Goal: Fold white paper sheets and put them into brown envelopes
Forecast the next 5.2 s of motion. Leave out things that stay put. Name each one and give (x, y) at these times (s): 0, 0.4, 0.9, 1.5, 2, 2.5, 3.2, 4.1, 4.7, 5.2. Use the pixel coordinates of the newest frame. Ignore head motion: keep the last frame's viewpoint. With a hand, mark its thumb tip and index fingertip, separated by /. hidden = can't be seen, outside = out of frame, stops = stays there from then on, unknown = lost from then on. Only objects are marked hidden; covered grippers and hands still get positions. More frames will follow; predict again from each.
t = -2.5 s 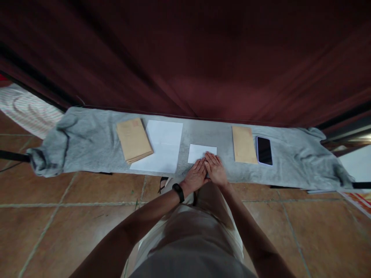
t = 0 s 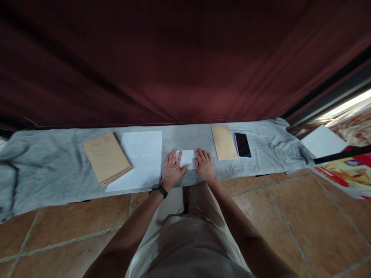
left hand: (188, 166)/(180, 153) (188, 166)/(180, 153) (188, 166)/(180, 153) (178, 167)/(176, 158) (192, 178)/(193, 167) (189, 181)/(185, 168) (189, 182)/(187, 170) unknown

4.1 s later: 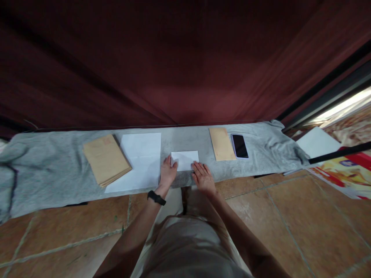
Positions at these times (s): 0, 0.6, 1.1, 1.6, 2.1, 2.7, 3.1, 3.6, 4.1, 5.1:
right hand: (193, 175)/(192, 165) (190, 174)/(187, 164) (188, 172)/(185, 160) (198, 165)/(193, 158) (202, 163)/(202, 161) (201, 164)/(201, 165) (202, 164)/(202, 165) (204, 165)/(204, 165) stops

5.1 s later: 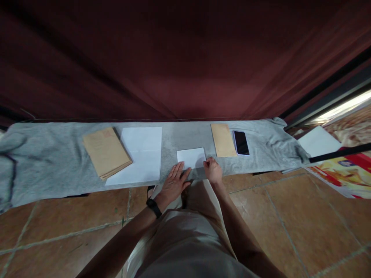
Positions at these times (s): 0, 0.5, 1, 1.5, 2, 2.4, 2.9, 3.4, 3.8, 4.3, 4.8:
left hand: (189, 183)/(190, 169) (186, 182)/(187, 170) (187, 180)/(184, 168) (181, 163)/(181, 156) (179, 160)/(181, 151) (179, 160)/(181, 153) (179, 159)/(181, 153) (189, 163)/(189, 154) (188, 162)/(187, 151) (192, 165)/(193, 155) (192, 166)/(193, 156)
right hand: (206, 163)/(207, 162) (187, 175)/(184, 166) (190, 177)/(189, 167) (193, 176)/(192, 165) (193, 174)/(192, 165) (189, 164)/(188, 156) (192, 162)/(192, 154) (193, 162)/(193, 153) (198, 158)/(199, 150) (198, 158)/(199, 150) (195, 160)/(195, 151)

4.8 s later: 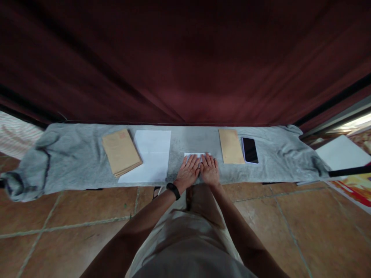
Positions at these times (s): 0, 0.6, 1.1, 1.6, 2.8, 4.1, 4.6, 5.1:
left hand: (198, 170)/(200, 160) (197, 171)/(199, 161) (189, 172)/(189, 160) (191, 184)/(191, 170) (192, 160)/(191, 153) (189, 174)/(193, 172) (189, 172)/(194, 170) (200, 172)/(201, 162)
right hand: (202, 165)/(202, 156) (209, 166)/(210, 157) (209, 165)/(210, 156) (199, 179)/(198, 169) (204, 180)/(203, 169) (215, 180)/(211, 174) (199, 178)/(198, 168) (200, 178)/(197, 169)

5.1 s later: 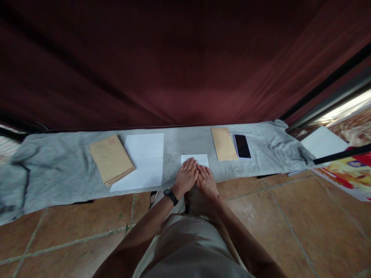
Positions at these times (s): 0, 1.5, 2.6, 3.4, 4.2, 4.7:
left hand: (196, 172)/(196, 163) (193, 172)/(190, 161) (188, 171)/(186, 161) (123, 171)/(120, 164) (184, 168)/(182, 162) (179, 167)/(181, 164)
right hand: (197, 178)/(193, 169) (197, 166)/(197, 157) (198, 166)/(196, 158) (190, 172)/(190, 161) (193, 174)/(190, 163) (202, 160)/(201, 159)

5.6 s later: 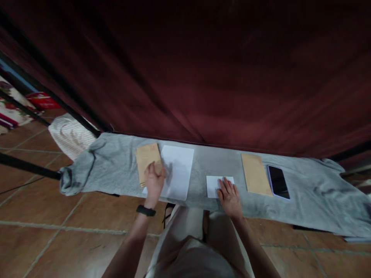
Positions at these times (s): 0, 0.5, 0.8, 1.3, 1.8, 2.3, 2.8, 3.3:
brown envelope: (150, 162) (149, 162) (149, 164) (147, 166) (144, 161) (185, 168) (199, 180) (188, 193)
left hand: (165, 170)/(158, 164) (146, 173)/(140, 174) (142, 173)/(138, 175) (142, 173)/(136, 177) (144, 177)/(137, 179) (191, 188)/(182, 192) (199, 197)/(196, 185) (177, 201)/(191, 177)
right hand: (219, 192)/(219, 181) (219, 192)/(220, 181) (219, 192)/(220, 182) (220, 193)/(220, 182) (219, 193)/(220, 182) (213, 190)/(207, 184) (217, 196)/(212, 195) (205, 212)/(195, 214)

